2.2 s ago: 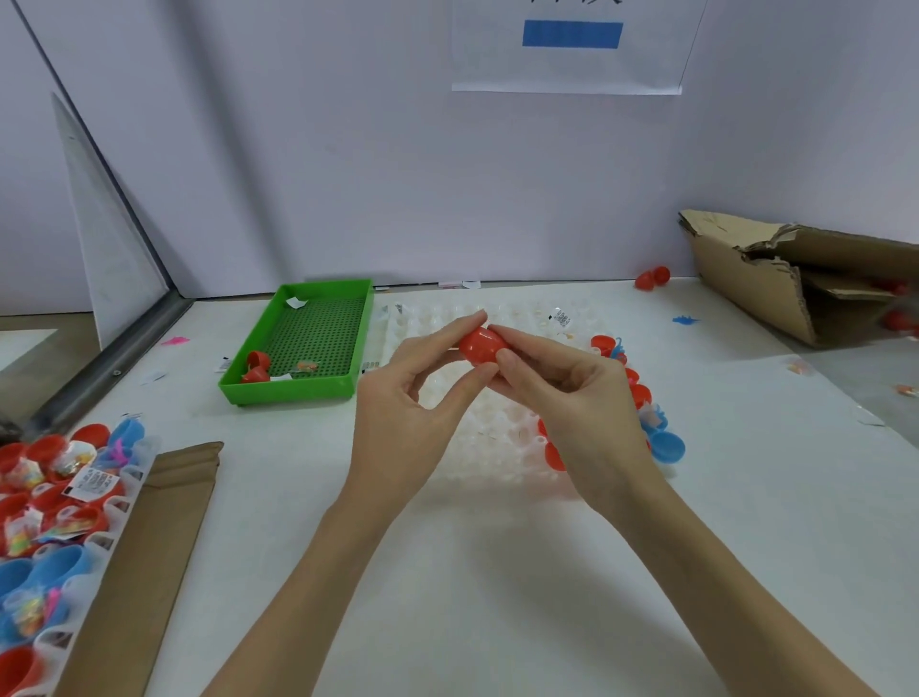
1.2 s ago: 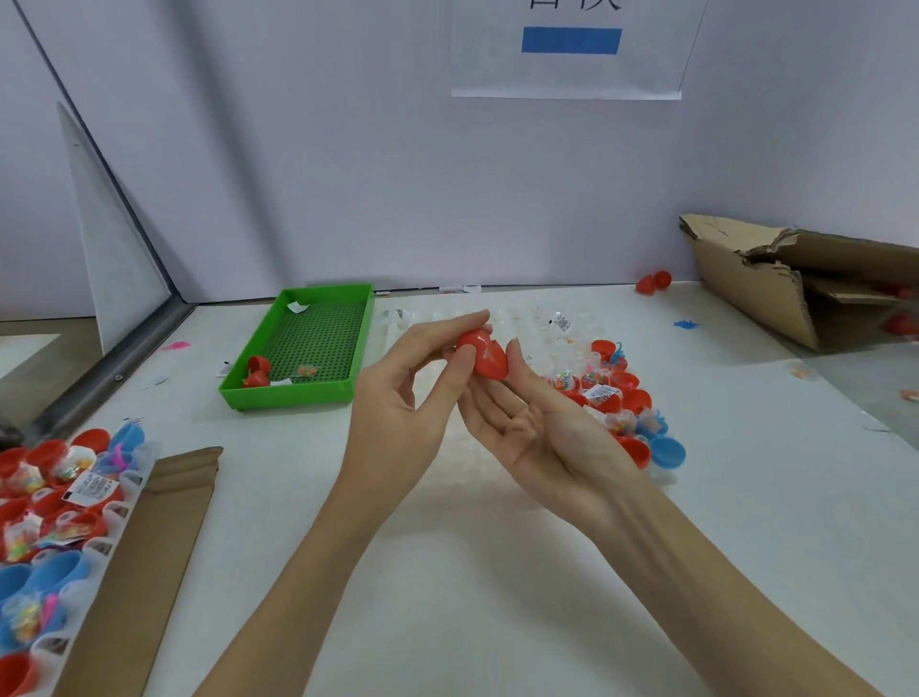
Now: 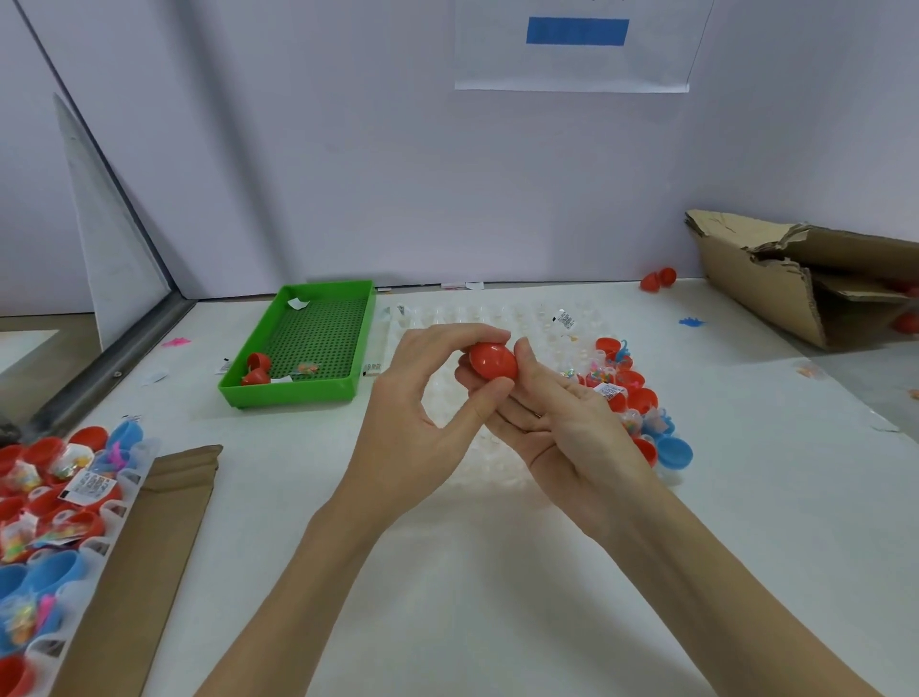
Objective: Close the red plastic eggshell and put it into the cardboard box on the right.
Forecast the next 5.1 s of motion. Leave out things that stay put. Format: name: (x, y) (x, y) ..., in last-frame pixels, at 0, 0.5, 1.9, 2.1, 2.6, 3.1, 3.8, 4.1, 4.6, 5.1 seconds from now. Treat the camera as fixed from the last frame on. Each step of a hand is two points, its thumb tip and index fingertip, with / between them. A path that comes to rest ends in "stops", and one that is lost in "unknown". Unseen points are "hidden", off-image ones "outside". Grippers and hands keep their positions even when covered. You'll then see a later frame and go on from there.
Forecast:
left hand: (497, 377)/(505, 341) (492, 375)/(491, 337) (487, 377)/(497, 339) (494, 378)/(503, 335) (502, 377)/(494, 331) (499, 370)/(481, 335) (499, 383)/(493, 341) (501, 381)/(498, 346) (498, 381)/(495, 337) (481, 375)/(475, 342)
right hand: (519, 341)/(472, 355) (518, 337)/(473, 355) (524, 343)/(486, 357) (522, 341)/(480, 350) (493, 346)/(438, 368) (496, 349)/(447, 375) (496, 351)/(452, 360) (502, 347)/(459, 362) (501, 351)/(468, 354) (502, 348)/(487, 335)

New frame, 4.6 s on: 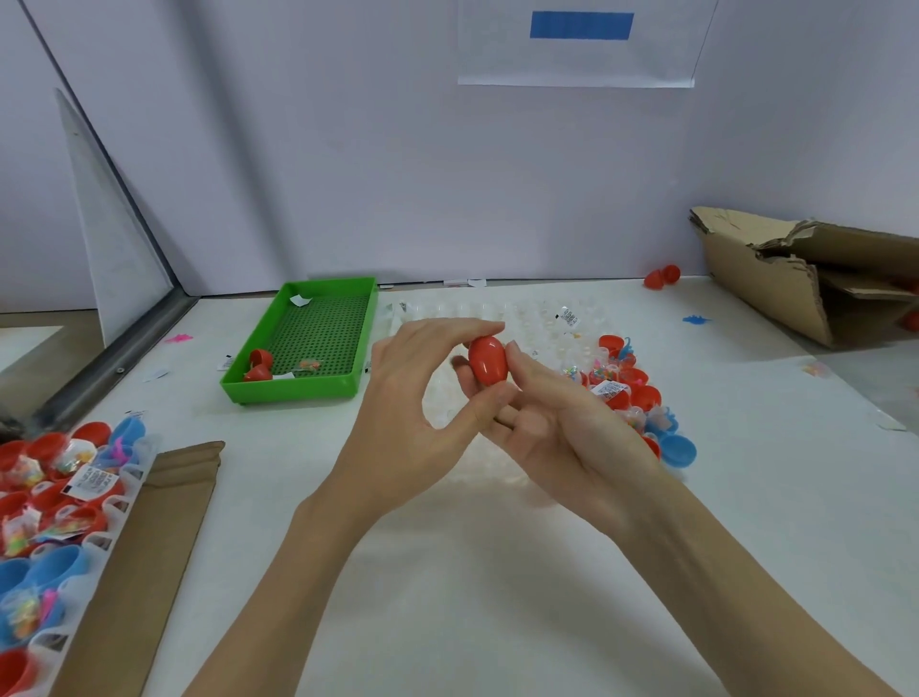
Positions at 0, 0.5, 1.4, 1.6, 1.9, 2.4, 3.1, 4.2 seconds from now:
red plastic eggshell: (488, 361) (491, 352) (497, 345) (496, 343) (513, 354) (508, 354) stops
left hand: (500, 378)/(498, 333) (483, 372)/(478, 339) (481, 359)/(483, 323) (477, 355)/(482, 326) (489, 360)/(493, 345) (502, 368)/(492, 346) (504, 371)/(490, 349) (490, 349)/(515, 364)
right hand: (504, 347)/(470, 350) (505, 344)/(490, 331) (519, 343)/(508, 304) (482, 376)/(501, 310) (490, 371)/(515, 326) (490, 370)/(513, 330) (488, 374)/(508, 328) (477, 372)/(506, 323)

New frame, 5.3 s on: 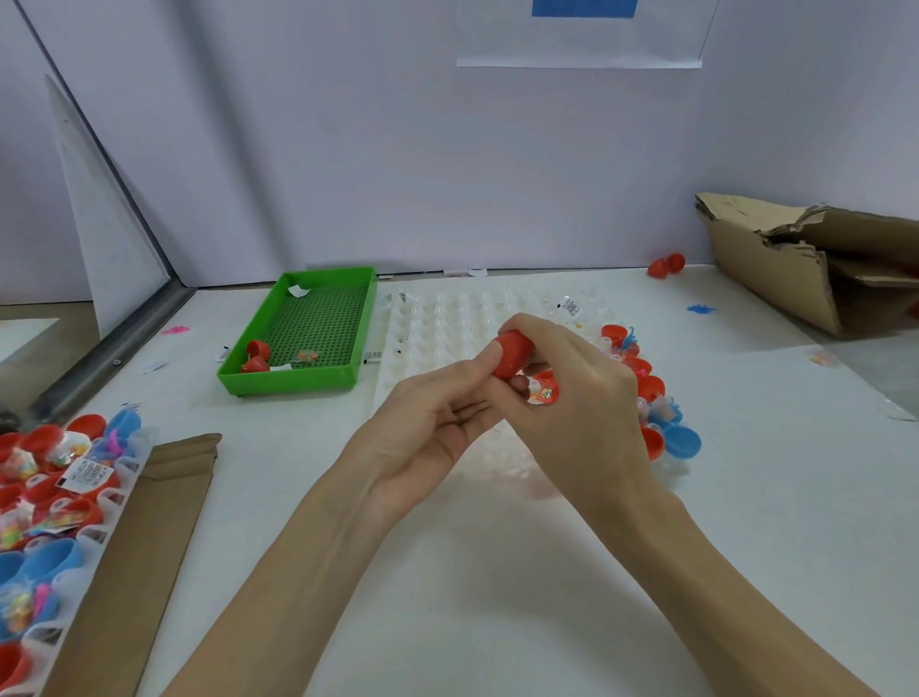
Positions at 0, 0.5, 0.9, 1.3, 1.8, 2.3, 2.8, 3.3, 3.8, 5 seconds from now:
red plastic eggshell: (510, 352) (524, 351) (487, 337) (493, 342) (497, 338) (496, 336) (494, 340) (497, 342) (496, 341) (505, 347)
left hand: (493, 353)/(520, 365) (510, 354)/(527, 371) (478, 345)/(481, 340) (482, 351)/(478, 326) (480, 355)/(481, 322) (477, 352)/(476, 323) (473, 344)/(478, 333) (475, 342)/(486, 340) (472, 345)/(481, 343) (493, 359)/(498, 352)
right hand: (497, 364)/(507, 339) (503, 354)/(510, 328) (513, 341)/(490, 298) (508, 334)/(509, 315) (511, 330)/(513, 304) (510, 335)/(507, 311) (480, 366)/(504, 317) (487, 360)/(512, 320) (484, 363)/(506, 321) (482, 371)/(508, 324)

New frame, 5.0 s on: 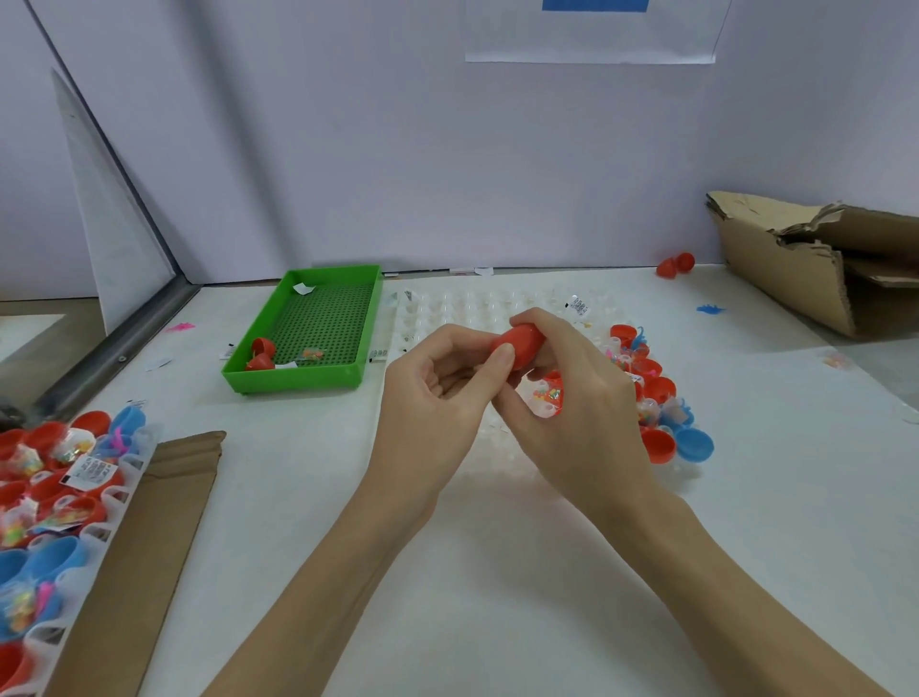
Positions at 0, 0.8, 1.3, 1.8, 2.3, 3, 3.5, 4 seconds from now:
red plastic eggshell: (518, 346) (517, 345) (318, 321) (180, 326) stops
red plastic eggshell: (553, 387) (553, 387) (553, 387) (553, 387) (553, 387) (557, 377) (526, 348) (500, 348)
left hand: (502, 358)/(507, 351) (517, 359)/(508, 357) (332, 327)/(340, 327) (324, 325)/(342, 327) (467, 356)/(460, 370) (540, 406)/(546, 396) (487, 369)/(489, 341) (485, 348)/(492, 329)
right hand: (491, 370)/(517, 323) (497, 372)/(512, 322) (509, 357)/(525, 297) (575, 351)/(564, 345) (575, 393)/(563, 395) (569, 390)/(562, 394) (555, 365)/(551, 366) (529, 355)/(516, 328)

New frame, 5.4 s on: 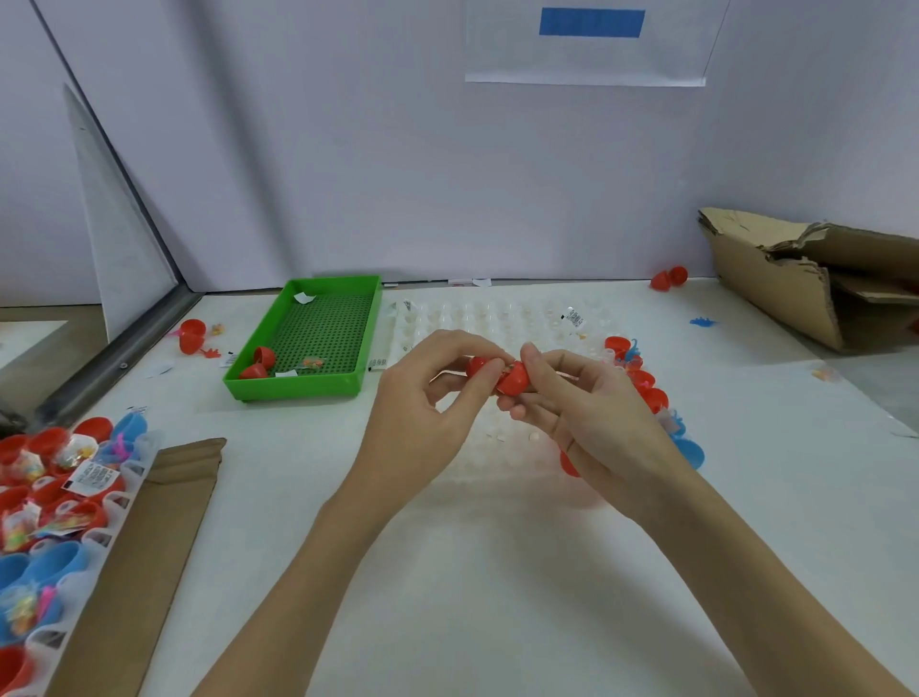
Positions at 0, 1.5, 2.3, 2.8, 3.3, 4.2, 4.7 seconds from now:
red plastic eggshell: (498, 374) (500, 381) (505, 370) (493, 355) (491, 352) stops
left hand: (494, 371)/(504, 365) (496, 389)/(497, 365) (508, 389)/(504, 340) (508, 373)/(511, 326) (498, 368)/(506, 332) (505, 368)/(507, 335) (493, 371)/(513, 325)
right hand: (526, 344)/(505, 373) (520, 353)/(511, 371) (527, 347)/(515, 353) (519, 357)/(490, 354) (508, 352)/(464, 355) (504, 361)/(463, 357) (501, 365)/(463, 342)

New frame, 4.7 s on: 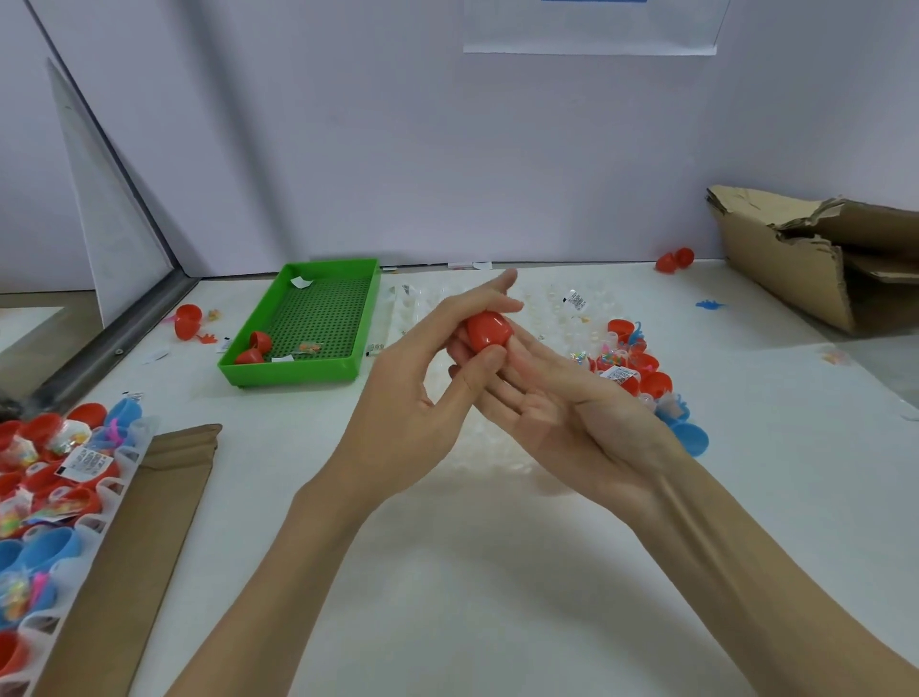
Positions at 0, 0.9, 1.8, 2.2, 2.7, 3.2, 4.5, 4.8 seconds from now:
red plastic eggshell: (487, 331) (494, 340) (494, 341) (495, 341) (495, 338) (489, 335) (838, 152) hidden
left hand: (491, 354)/(512, 306) (504, 357)/(509, 320) (494, 361)/(510, 317) (495, 367)/(504, 310) (493, 365)/(507, 304) (490, 362)/(490, 293) (425, 308)/(413, 252) (452, 345)/(470, 325)
right hand: (499, 348)/(460, 324) (508, 335)/(468, 343) (513, 336)/(474, 340) (499, 343)/(485, 317) (497, 341)/(490, 309) (508, 348)/(493, 311) (714, 201)/(685, 199) (617, 300)/(600, 301)

